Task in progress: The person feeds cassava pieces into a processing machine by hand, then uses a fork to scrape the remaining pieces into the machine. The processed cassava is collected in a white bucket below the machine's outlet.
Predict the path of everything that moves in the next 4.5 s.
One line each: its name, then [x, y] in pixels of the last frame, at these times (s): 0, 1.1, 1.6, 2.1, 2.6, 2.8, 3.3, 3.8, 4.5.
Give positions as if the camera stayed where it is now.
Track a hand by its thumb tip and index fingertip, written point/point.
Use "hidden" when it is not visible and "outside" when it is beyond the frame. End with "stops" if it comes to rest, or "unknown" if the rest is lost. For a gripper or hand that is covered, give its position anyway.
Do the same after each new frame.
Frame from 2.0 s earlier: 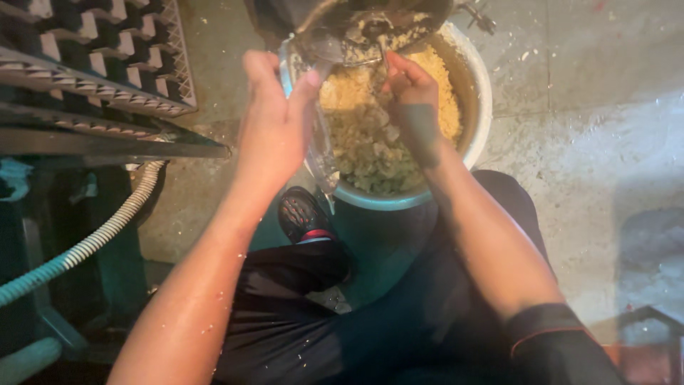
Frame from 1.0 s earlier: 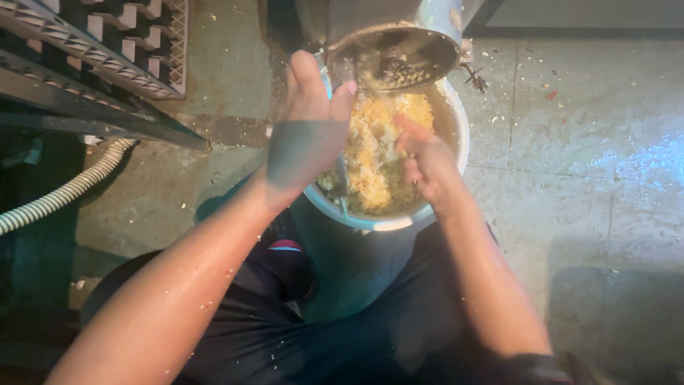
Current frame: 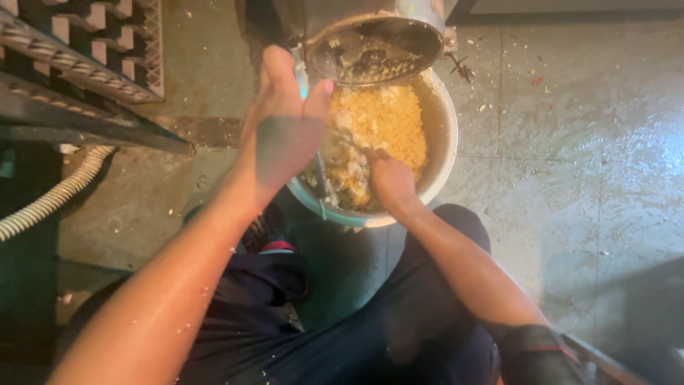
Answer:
metal fork: [353, 143] [389, 126] [409, 161] [393, 96] [370, 171] [382, 178] [411, 116] [369, 173] [403, 148]
right hand: [378, 169]/[366, 151] [387, 137]/[381, 129] [423, 171]/[424, 173] [398, 115]/[398, 114] [380, 178]/[369, 176] [392, 187]/[396, 188] [418, 132]/[409, 120] [385, 187]/[382, 182] [404, 162]/[409, 162]

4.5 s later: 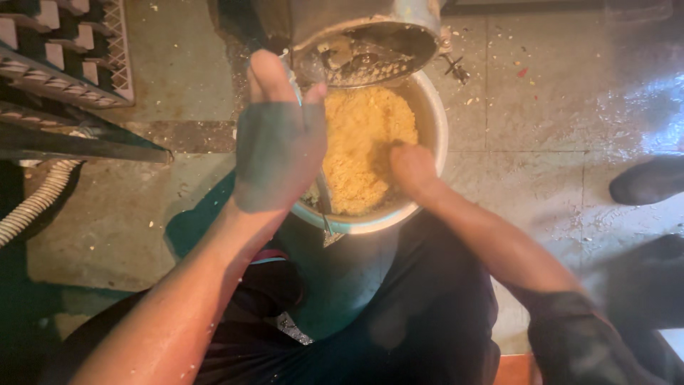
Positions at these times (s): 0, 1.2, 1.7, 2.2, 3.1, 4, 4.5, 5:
metal fork: [393, 147] [424, 121] [402, 186] [349, 183] [414, 165] [352, 171] [322, 164] [410, 167]
round hinged metal machine cover: [314, 160] [330, 152] [337, 156] [322, 160] [305, 152] [299, 147] [294, 148] [348, 147]
left hand: [320, 86]/[281, 68] [339, 76]/[290, 46] [343, 76]/[293, 46] [326, 86]/[291, 71] [309, 86]/[271, 75] [291, 81]/[257, 74] [296, 86]/[258, 76] [390, 115]/[362, 59]
right hand: [394, 161]/[399, 160] [428, 139]/[431, 135] [413, 189]/[412, 190] [365, 195]/[365, 193] [453, 187]/[430, 166] [367, 217]/[360, 185] [348, 192]/[336, 173] [451, 191]/[433, 165]

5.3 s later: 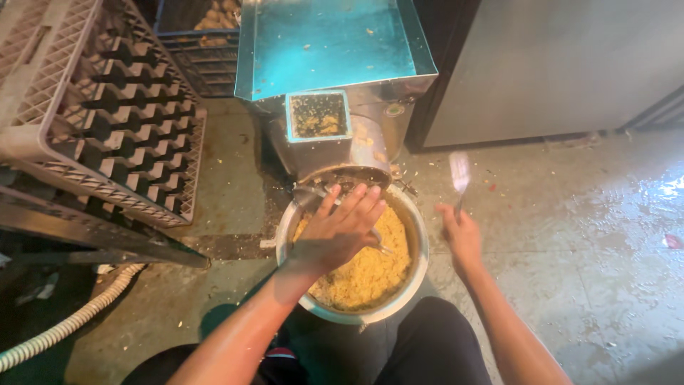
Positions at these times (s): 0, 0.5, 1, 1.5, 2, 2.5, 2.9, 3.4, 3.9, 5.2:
metal fork: [460, 186] [419, 147] [394, 177] [364, 211] [354, 203] [349, 194] [351, 202] [357, 202] [357, 207] [362, 212]
round hinged metal machine cover: [340, 216] [343, 187] stops
left hand: [376, 240]/[382, 203] [362, 187]/[390, 161] [379, 201]/[388, 164] [365, 236]/[362, 237] [332, 226]/[333, 222] [327, 218]/[324, 219] [326, 226]/[326, 227] [335, 223]/[332, 227] [334, 227]/[334, 230] [334, 236]/[336, 235]
right hand: [448, 211]/[439, 211] [417, 175]/[410, 188] [410, 203]/[404, 192] [353, 194]/[354, 183] [401, 209]/[413, 195] [412, 195]/[402, 193] [407, 195]/[401, 192] [413, 197]/[410, 195] [407, 222]/[405, 206] [408, 198]/[401, 200]

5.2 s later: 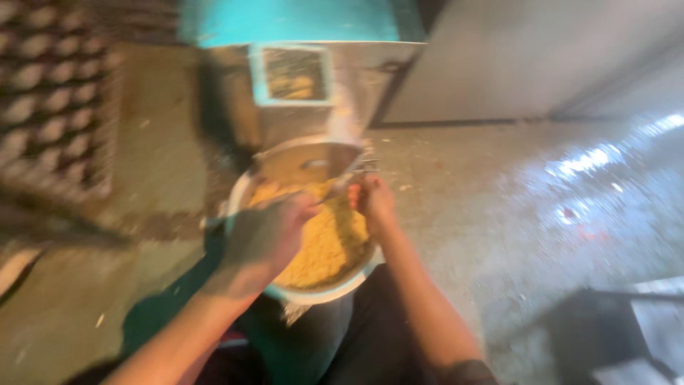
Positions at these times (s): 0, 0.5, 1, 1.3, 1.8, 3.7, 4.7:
metal fork: [336, 188] [334, 198] [333, 208] [332, 214] [345, 177] hidden hidden
metal wing-nut latch bolt: [367, 168] [342, 166] [336, 163] [356, 165] [382, 153] hidden hidden
right hand: [369, 174]/[362, 176] [350, 172]/[348, 166] [345, 168]/[343, 165] [362, 166]/[355, 163] [379, 159]/[377, 152] unknown

